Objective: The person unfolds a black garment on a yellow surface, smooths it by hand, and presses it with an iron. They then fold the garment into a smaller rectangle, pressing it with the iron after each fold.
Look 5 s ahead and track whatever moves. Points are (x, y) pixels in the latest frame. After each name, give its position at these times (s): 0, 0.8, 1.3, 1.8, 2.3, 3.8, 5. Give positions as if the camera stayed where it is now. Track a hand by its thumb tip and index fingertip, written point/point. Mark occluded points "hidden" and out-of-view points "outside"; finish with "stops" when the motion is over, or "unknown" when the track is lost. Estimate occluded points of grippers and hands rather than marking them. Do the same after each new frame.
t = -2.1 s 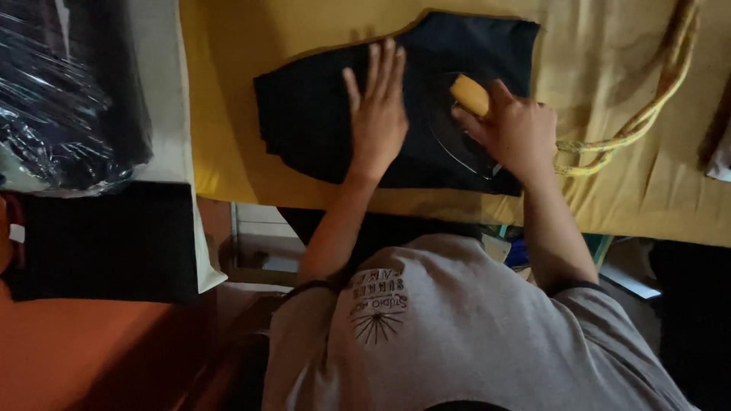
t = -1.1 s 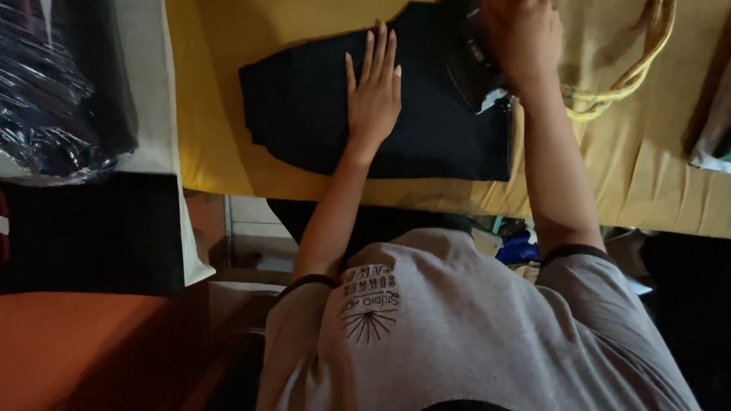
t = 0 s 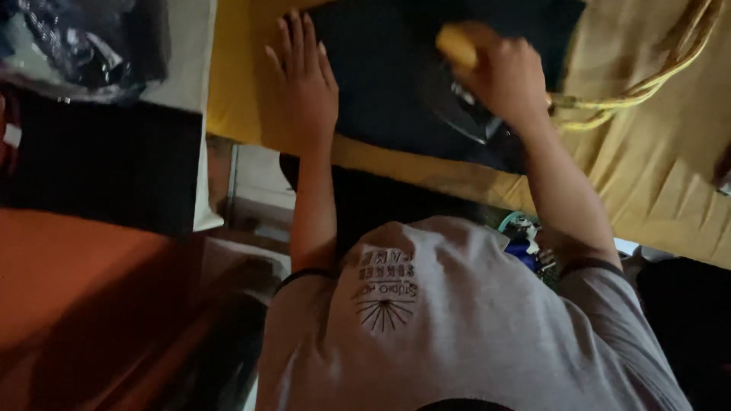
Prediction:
iron with wooden handle: (471, 82) (405, 105) (530, 105) (519, 143) (552, 47) (443, 67) (478, 47)
left hand: (323, 48)/(306, 16) (318, 51)/(308, 18) (314, 49)/(303, 16) (444, 72)/(445, 36) (451, 79)/(448, 43) (347, 38)/(335, 8) (314, 47)/(298, 13)
right hand: (453, 70)/(458, 30) (390, 120)/(375, 76) (521, 95)/(530, 54) (506, 150)/(506, 112) (573, 15)/(587, 4) (442, 37)/outside (474, 23)/outside

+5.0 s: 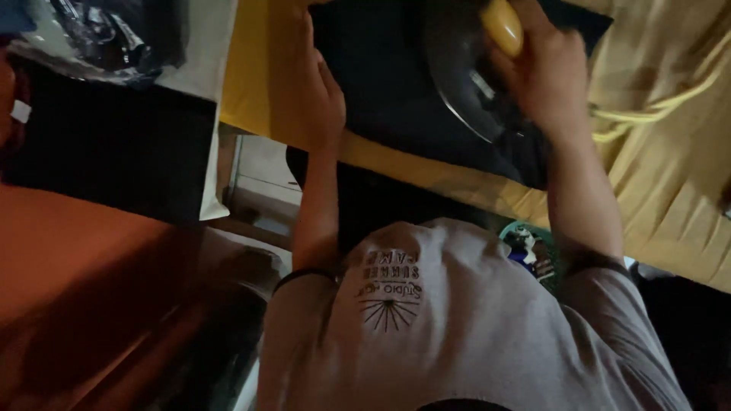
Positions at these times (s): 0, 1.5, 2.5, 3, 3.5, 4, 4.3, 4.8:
iron with wooden handle: (491, 69) (554, 141) (565, 38) (543, 139) (571, 82) (577, 72) (554, 127) (553, 43)
left hand: (328, 54)/(315, 20) (433, 80)/(452, 37) (470, 78)/(468, 42) (468, 76)/(464, 42) (467, 76)/(463, 42) (465, 76)/(462, 43) (463, 71)/(461, 36) (445, 64)/(440, 27)
right hand: (489, 45)/(502, 13) (560, 130)/(573, 101) outside (549, 128)/(555, 96) (586, 58)/(601, 33) (586, 39)/(604, 14) (551, 126)/(558, 96) (558, 17)/outside

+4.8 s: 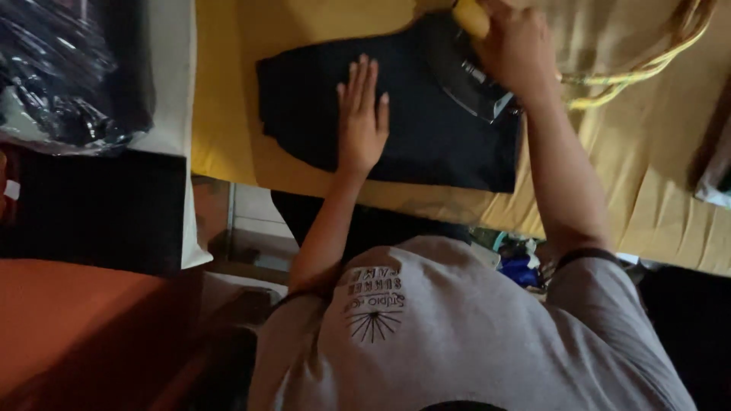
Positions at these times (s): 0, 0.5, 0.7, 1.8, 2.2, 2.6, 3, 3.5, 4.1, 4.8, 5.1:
iron with wooden handle: (477, 63) (412, 51) (426, 49) (511, 171) (482, 140) (371, 77) (401, 119) (515, 143) (506, 116) (583, 83) (605, 84)
left hand: (382, 95)/(370, 63) (318, 106)/(305, 85) (318, 108)/(305, 85) (425, 118)/(421, 84) (351, 99)/(345, 67) (305, 108)/(294, 66) (308, 104)/(322, 72) (307, 103)/(323, 76) (444, 111)/(441, 78) (442, 113)/(437, 81) (436, 103)/(432, 68)
right hand: (477, 39)/(481, 7) (419, 39)/outside (427, 12)/outside (513, 191)/(498, 155) (483, 141)/(483, 109) (373, 53)/(366, 36) (407, 111)/(381, 82) (521, 144)/(518, 108) (507, 95)/(506, 76) (613, 53)/(623, 48) (628, 36)/(663, 24)

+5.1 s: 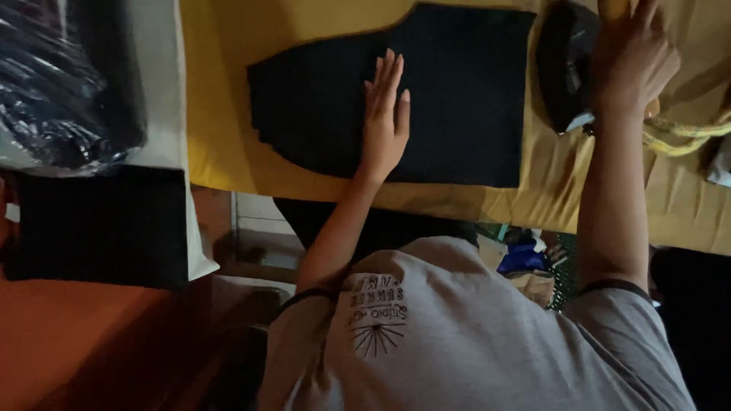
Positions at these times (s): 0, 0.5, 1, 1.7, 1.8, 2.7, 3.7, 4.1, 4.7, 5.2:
black garment: (413, 103) (413, 103) (413, 103) (427, 97) (435, 97) stops
iron with wooden handle: (583, 66) (567, 61) (567, 61) (567, 61) (567, 61) (567, 61) (486, 67) (459, 78) (450, 124) (420, 82)
left hand: (407, 93)/(400, 58) (284, 77)/(253, 51) (278, 85)/(233, 80) (438, 129)/(421, 69) (425, 109)/(413, 65) (434, 124)/(417, 67) (418, 95)/(407, 52) (393, 75)/(388, 37) (393, 73)/(387, 37) (368, 80)/(373, 40)
right hand: (608, 12)/outside (346, 95)/(345, 53) (354, 89)/(356, 53) (444, 71)/(463, 34) (454, 79)/(480, 41) (455, 94)/(474, 54) (521, 63)/(532, 30) (473, 62)/(466, 30) (463, 123)/(451, 84) (423, 63)/(417, 32)

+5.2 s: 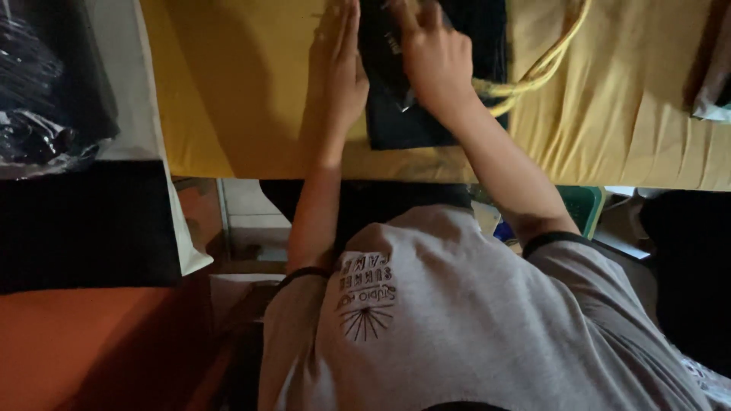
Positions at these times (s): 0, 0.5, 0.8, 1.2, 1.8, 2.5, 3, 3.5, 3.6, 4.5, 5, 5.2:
black garment: (440, 63) (440, 63) (440, 63) (440, 63) (440, 63) (440, 63) (442, 46) (384, 63) (383, 62) (390, 55) stops
iron with wooden handle: (411, 46) (425, 125) (472, 82) (491, 29) (495, 69) (557, 25) (570, 17) stops
left hand: (357, 53)/(358, 7) (362, 54)/(361, 8) (392, 57)/(385, 17) (417, 54)/(391, 14) (414, 57)/(388, 17) (412, 53)/(385, 12) (392, 88)/(366, 70) (304, 69)/(292, 57) (301, 53)/(292, 41) (373, 41)/(350, 6) stops
right hand: (413, 26)/outside (438, 133)/(417, 95) (495, 90)/(493, 41) (512, 32)/outside (508, 76)/(515, 27) (593, 23)/outside outside outside outside (571, 152)/(553, 132) (598, 202)/(589, 191) (624, 227)/(616, 217)

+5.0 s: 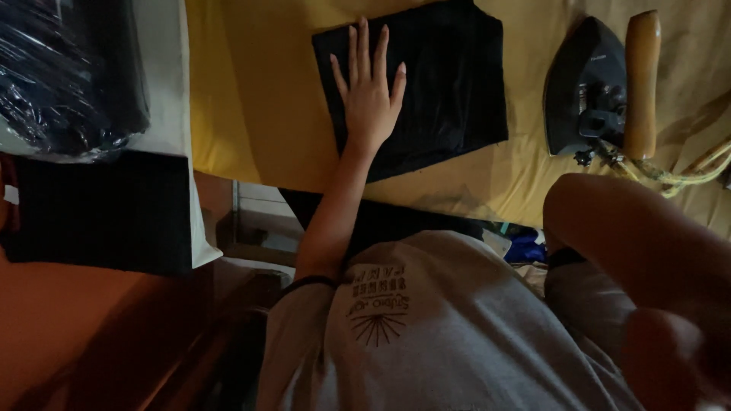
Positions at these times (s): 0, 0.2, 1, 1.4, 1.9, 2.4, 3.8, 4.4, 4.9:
black garment: (416, 87) (416, 87) (416, 87) (416, 89) (421, 91) (451, 24) (424, 78) stops
iron with wooden handle: (598, 89) (598, 89) (598, 89) (598, 89) (598, 89) (598, 89) (598, 89) (574, 71) (468, 54)
left hand: (403, 67)/(384, 29) (404, 66)/(386, 29) (402, 66)/(385, 28) (349, 56)/(319, 28) (356, 41)/(341, 23) (359, 92)/(363, 84) (422, 88)/(405, 43) (408, 76)/(393, 39) (389, 72)/(375, 40)
right hand: (606, 274)/(598, 262) (628, 304)/(622, 292) unknown

